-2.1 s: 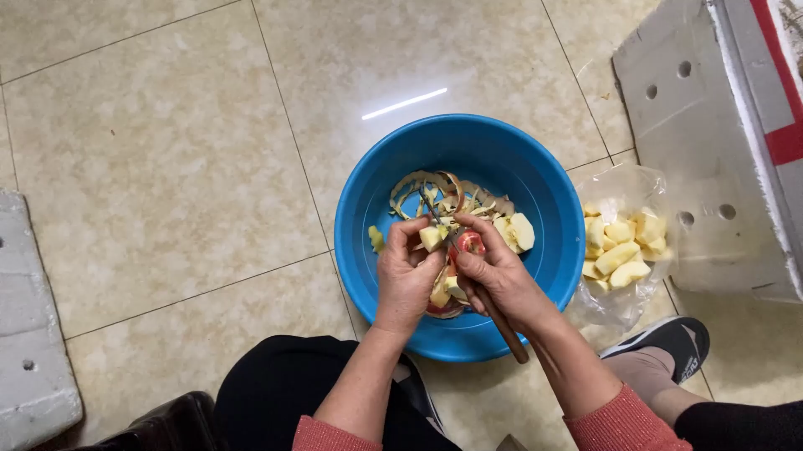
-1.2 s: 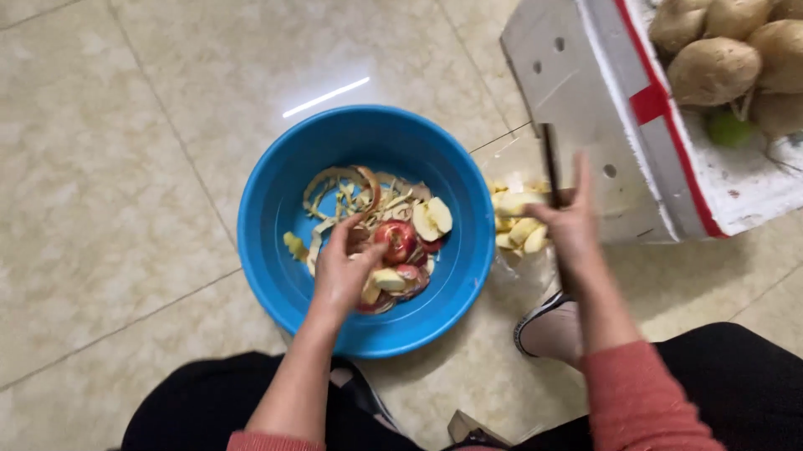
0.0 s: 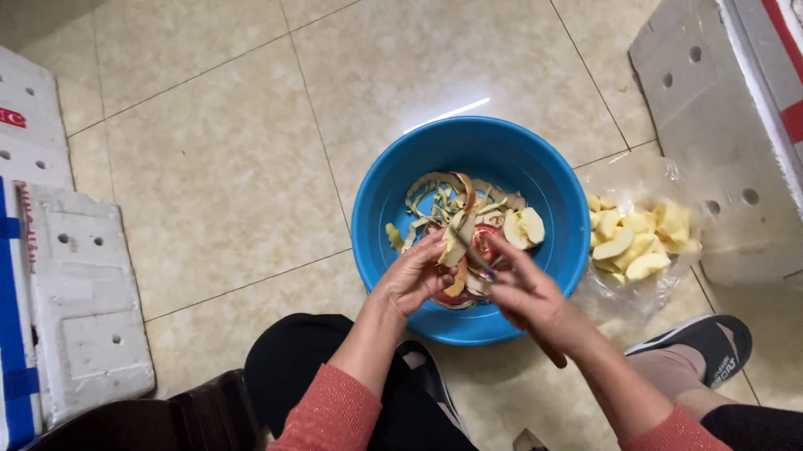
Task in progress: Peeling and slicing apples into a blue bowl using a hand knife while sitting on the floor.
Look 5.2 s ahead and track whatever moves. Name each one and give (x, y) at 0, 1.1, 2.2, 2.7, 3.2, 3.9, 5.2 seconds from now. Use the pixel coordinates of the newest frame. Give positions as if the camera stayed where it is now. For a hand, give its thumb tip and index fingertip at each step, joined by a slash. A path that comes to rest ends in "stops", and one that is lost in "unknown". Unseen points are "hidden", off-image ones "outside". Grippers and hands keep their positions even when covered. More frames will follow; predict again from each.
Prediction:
wooden-handled knife: (502, 291) (471, 272) (477, 262) hidden hidden (485, 264) (499, 278)
peeled apple wedge: (452, 247) (419, 227) (428, 211) hidden hidden (439, 205) (435, 219)
left hand: (444, 245)/(446, 231) (429, 227)/(438, 221) (434, 224)/(443, 208) unknown
right hand: (493, 288)/(491, 229) (450, 289)/(448, 229) (462, 268)/(461, 212) unknown

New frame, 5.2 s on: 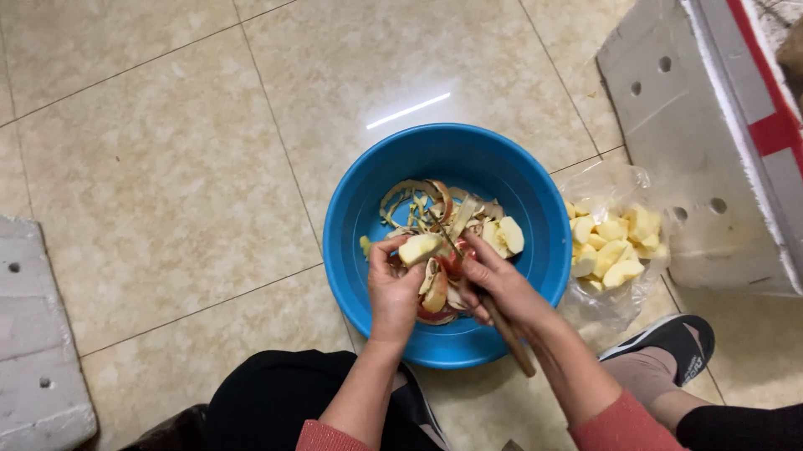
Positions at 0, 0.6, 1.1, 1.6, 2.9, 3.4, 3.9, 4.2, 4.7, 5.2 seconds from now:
wooden-handled knife: (483, 294) (600, 249) (647, 255) (593, 259) (460, 307) (458, 302) (456, 299) (467, 316) (462, 294) (461, 292)
peeled apple wedge: (419, 248) (570, 230) (604, 241) stops
peeled apple wedge: hidden hidden (405, 269) (402, 263) (421, 264) (419, 249) (415, 252) (418, 248) (433, 244) (432, 247)
left hand: (427, 264)/(406, 240) (437, 273)/(400, 230) (401, 279)/(399, 263) (425, 277)/(410, 255) (412, 250)/(418, 248) (409, 243)/(415, 237) (403, 240)/(416, 238) (408, 242)/(412, 218) (437, 264)/(422, 223) (433, 270)/(424, 249)
right hand: (465, 256)/(467, 228) (572, 238)/(619, 200) (631, 242)/(676, 216) (566, 249)/(605, 203) (436, 327)/(431, 264) (440, 315)/(430, 259) (444, 296)/(430, 253) (452, 314)/(443, 251) (444, 303)/(455, 234) (443, 294)/(449, 236)

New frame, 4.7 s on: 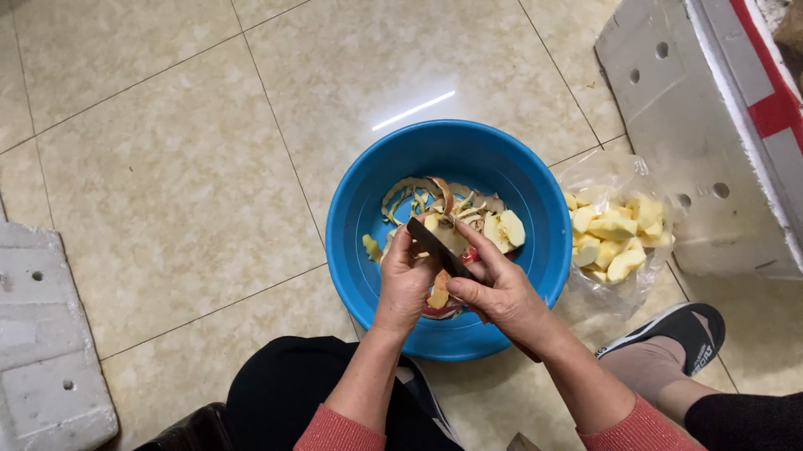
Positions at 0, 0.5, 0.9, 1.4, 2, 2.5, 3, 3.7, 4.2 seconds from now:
wooden-handled knife: (467, 281) (466, 279) (469, 283) (465, 297) (491, 281) (684, 232) (662, 240) (637, 243) (604, 249)
peeled apple wedge: (439, 233) (437, 236) (438, 241) (429, 252) (451, 262) (648, 213) hidden hidden hidden
peeled apple half: (504, 231) (504, 231) (504, 231) (504, 231) (504, 231) (504, 231) (504, 231) (508, 237) (489, 215)
left hand: (443, 253)/(428, 213) (440, 259)/(430, 237) (435, 267)/(427, 240) (433, 276)/(423, 253) (459, 276)/(444, 247) (445, 257)/(431, 233) (427, 264)/(426, 245) (504, 268)/(504, 227) (483, 229)/(477, 211)
right hand: (448, 288)/(460, 223) (448, 281)/(455, 225) (450, 270)/(454, 224) (438, 255)/(439, 234) (466, 258)/(487, 215) (650, 216)/(708, 176) (638, 228)/(689, 195) (620, 235)/(675, 187) (604, 239)/(623, 185)

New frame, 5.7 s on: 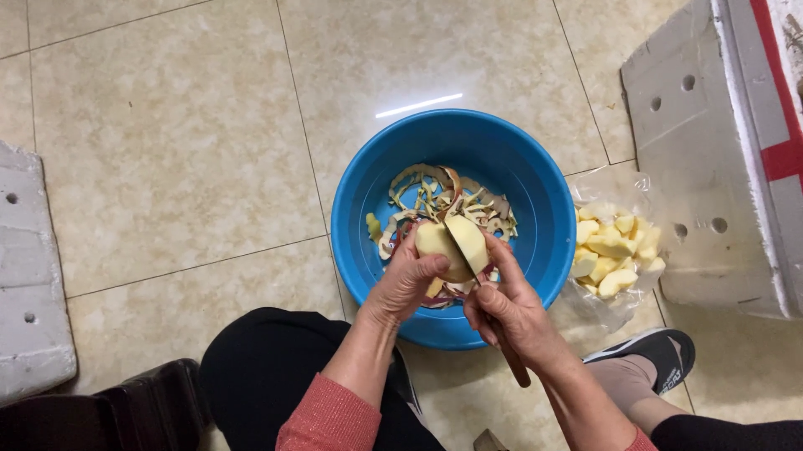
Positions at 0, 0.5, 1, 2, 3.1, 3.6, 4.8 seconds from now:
wooden-handled knife: (486, 298) (485, 298) (532, 272) (450, 284) (448, 282) (450, 294) (485, 294)
peeled apple half: (450, 248) (454, 253) (387, 245) (404, 231) (390, 232) (397, 232) (395, 248)
thin apple slice: hidden hidden (536, 220) (469, 226) (469, 226) (469, 226) hidden
peeled apple wedge: hidden hidden hidden hidden hidden (439, 236) (489, 233)
left hand: (449, 264)/(449, 228) (466, 274)/(453, 238) (405, 229)/(421, 222) (390, 212)/(416, 212) (416, 222)/(419, 214) (429, 226)/(424, 222) (405, 234)/(430, 230)
right hand: (482, 286)/(478, 234) (484, 282)/(496, 229) (541, 239)/(526, 206) (445, 270)/(452, 218) (437, 261)/(445, 218) (437, 265)/(450, 218) (466, 281)/(465, 226)

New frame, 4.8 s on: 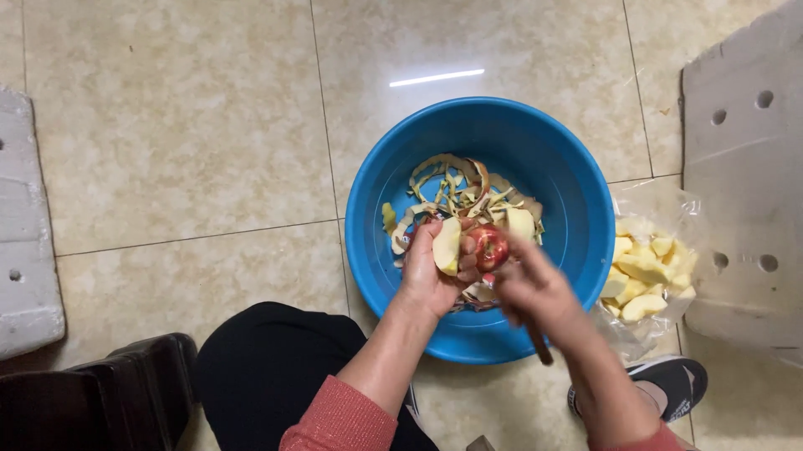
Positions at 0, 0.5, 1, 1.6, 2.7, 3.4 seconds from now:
wooden-handled knife: (522, 298) (480, 294) (478, 293) (513, 290) (517, 280) (525, 290)
peeled apple half: (447, 246) (449, 244) (452, 242) (473, 242) (486, 223) (482, 228)
left hand: (438, 220)/(465, 220) (437, 227)/(465, 226) (444, 215)/(468, 218) (465, 225)/(482, 203) (485, 245)/(479, 210) (479, 246)/(474, 220)
right hand: (503, 282)/(508, 221) (455, 310)/(457, 253) (468, 307)/(467, 244) (505, 289)/(497, 239) (506, 274)/(517, 216) (522, 249)/(513, 218)

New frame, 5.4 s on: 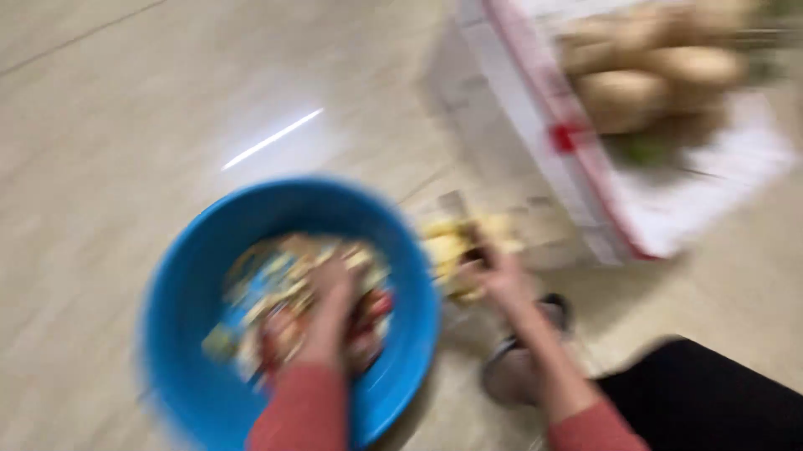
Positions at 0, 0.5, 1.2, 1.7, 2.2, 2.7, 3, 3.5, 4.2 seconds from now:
wooden-handled knife: (477, 248) hidden hidden (437, 325) (432, 338) (432, 332) (438, 327) (450, 314) (455, 314)
peeled apple wedge: hidden hidden (384, 205) (389, 256) (390, 268) (396, 283) (397, 285) (418, 266) (415, 269)

